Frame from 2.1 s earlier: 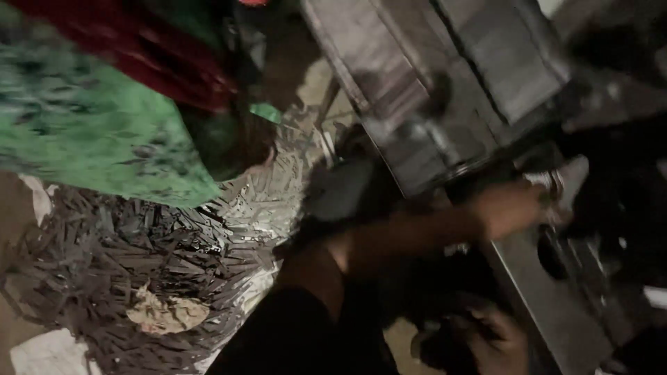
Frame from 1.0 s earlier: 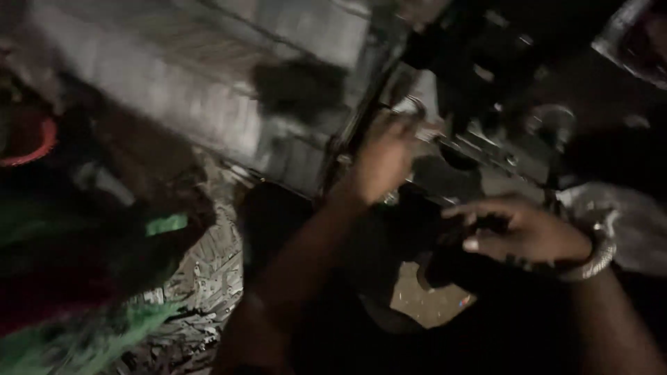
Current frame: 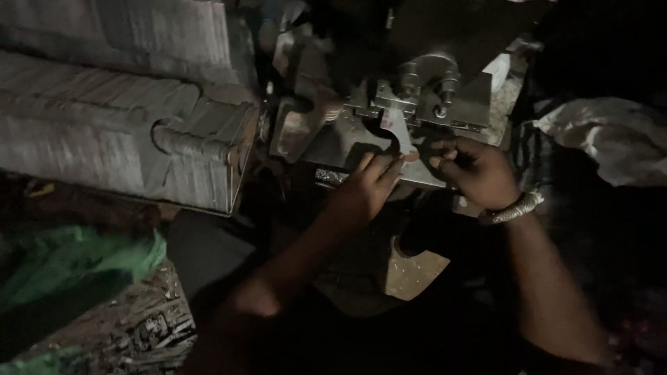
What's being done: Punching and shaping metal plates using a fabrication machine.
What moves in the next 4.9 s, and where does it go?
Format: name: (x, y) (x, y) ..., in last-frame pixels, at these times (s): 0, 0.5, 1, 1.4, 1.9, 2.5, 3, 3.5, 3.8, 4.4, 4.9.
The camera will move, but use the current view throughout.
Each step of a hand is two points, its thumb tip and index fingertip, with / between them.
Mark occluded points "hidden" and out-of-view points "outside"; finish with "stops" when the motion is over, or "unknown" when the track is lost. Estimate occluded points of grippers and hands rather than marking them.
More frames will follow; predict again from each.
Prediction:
flat notched metal plate: (402, 144) (398, 145) (395, 137) (400, 147) (395, 142) (443, 143) (457, 131) (471, 113) stops
flat notched metal plate: (316, 106) (316, 106) (316, 106) (325, 81) (325, 83) (402, 131) (412, 132) (410, 120) (406, 154) (402, 137) (394, 168)
flat notched metal plate: hidden hidden hidden hidden hidden (328, 92) (328, 92) (328, 92) (328, 92) (329, 81) (400, 131)
left hand: (399, 183)/(403, 157) (395, 186)/(399, 161) (399, 178)/(399, 152) (320, 128)/(316, 93) (318, 124)/(318, 101) (399, 176)/(402, 152) (402, 174)/(403, 149) (405, 169)/(407, 150) (373, 156)/(365, 123) (330, 116)/(328, 97) (379, 172)/(390, 149)
right hand: (435, 164)/(434, 148) (425, 168)/(416, 146) (403, 172)/(393, 154) (409, 124)/(399, 138) (404, 122)/(394, 135) (464, 147)/(458, 144) (481, 105)/(487, 101) (412, 161)/(402, 133) (411, 158)/(405, 157) (410, 120)/(400, 131) (413, 134)/(410, 141)

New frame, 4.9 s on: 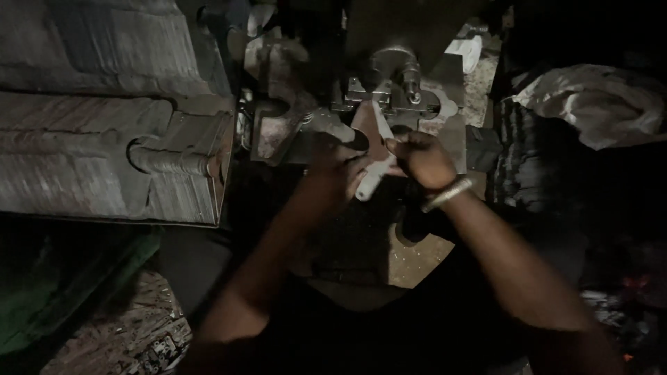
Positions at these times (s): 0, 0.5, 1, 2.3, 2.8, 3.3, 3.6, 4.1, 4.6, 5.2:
flat notched metal plate: (372, 179) (436, 118) (448, 105) (448, 105) (448, 105) hidden hidden hidden hidden hidden
flat notched metal plate: (375, 141) (379, 129) (381, 130) (373, 145) (440, 150) (442, 125) (451, 115) stops
flat notched metal plate: (292, 106) (292, 106) (292, 106) (305, 101) (389, 127) (386, 132) (386, 126) (387, 180) (382, 149) (369, 170)
flat notched metal plate: hidden hidden hidden hidden (299, 104) (299, 104) (299, 104) (299, 104) (299, 99) (375, 126)
left hand: (358, 183)/(367, 158) (380, 170)/(380, 149) (381, 169)/(381, 149) (317, 144)/(314, 124) (385, 171)/(387, 146) (386, 174)/(386, 150) (388, 172)/(387, 150) (381, 192)/(374, 165) (305, 140)/(296, 123) (364, 171)/(368, 149)
right hand: (392, 139)/(390, 145) (454, 98)/(458, 92) (403, 154)/(394, 126) (383, 126)/(374, 134) (457, 151)/(452, 137) (460, 99)/(470, 88) (409, 159)/(400, 126) (395, 176)/(392, 164) (388, 129)/(381, 140) (394, 127)/(389, 132)

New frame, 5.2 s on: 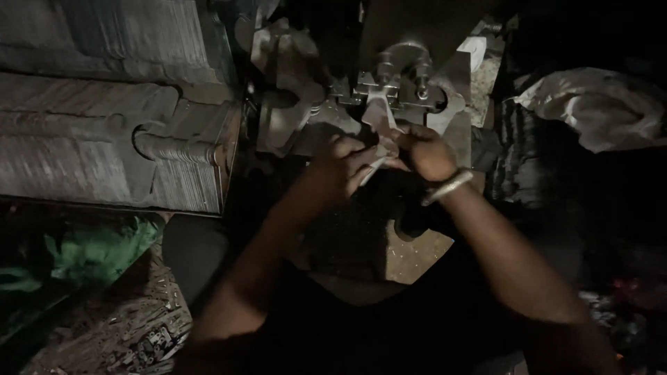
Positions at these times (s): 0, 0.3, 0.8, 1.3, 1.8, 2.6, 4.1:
flat notched metal plate: (371, 171) (447, 121) (444, 118) (445, 112) (445, 112) (445, 112) hidden
flat notched metal plate: (381, 127) (384, 122) (386, 124) (382, 119) (375, 152) (372, 107) (453, 104)
flat notched metal plate: (300, 98) (300, 98) (300, 98) (300, 98) (295, 92) (378, 140) (382, 166)
left hand: (368, 171)/(373, 149) (383, 160)/(383, 136) (385, 166)/(386, 142) (384, 167)/(384, 150) (303, 136)/(291, 105) (364, 185)/(372, 163) (378, 167)/(374, 136)
right hand: (397, 128)/(391, 133) (468, 118)/(467, 112) (462, 95)/(467, 81) (388, 156)/(379, 127) (383, 134)/(374, 146) (388, 134)/(386, 144) (396, 167)/(394, 163)

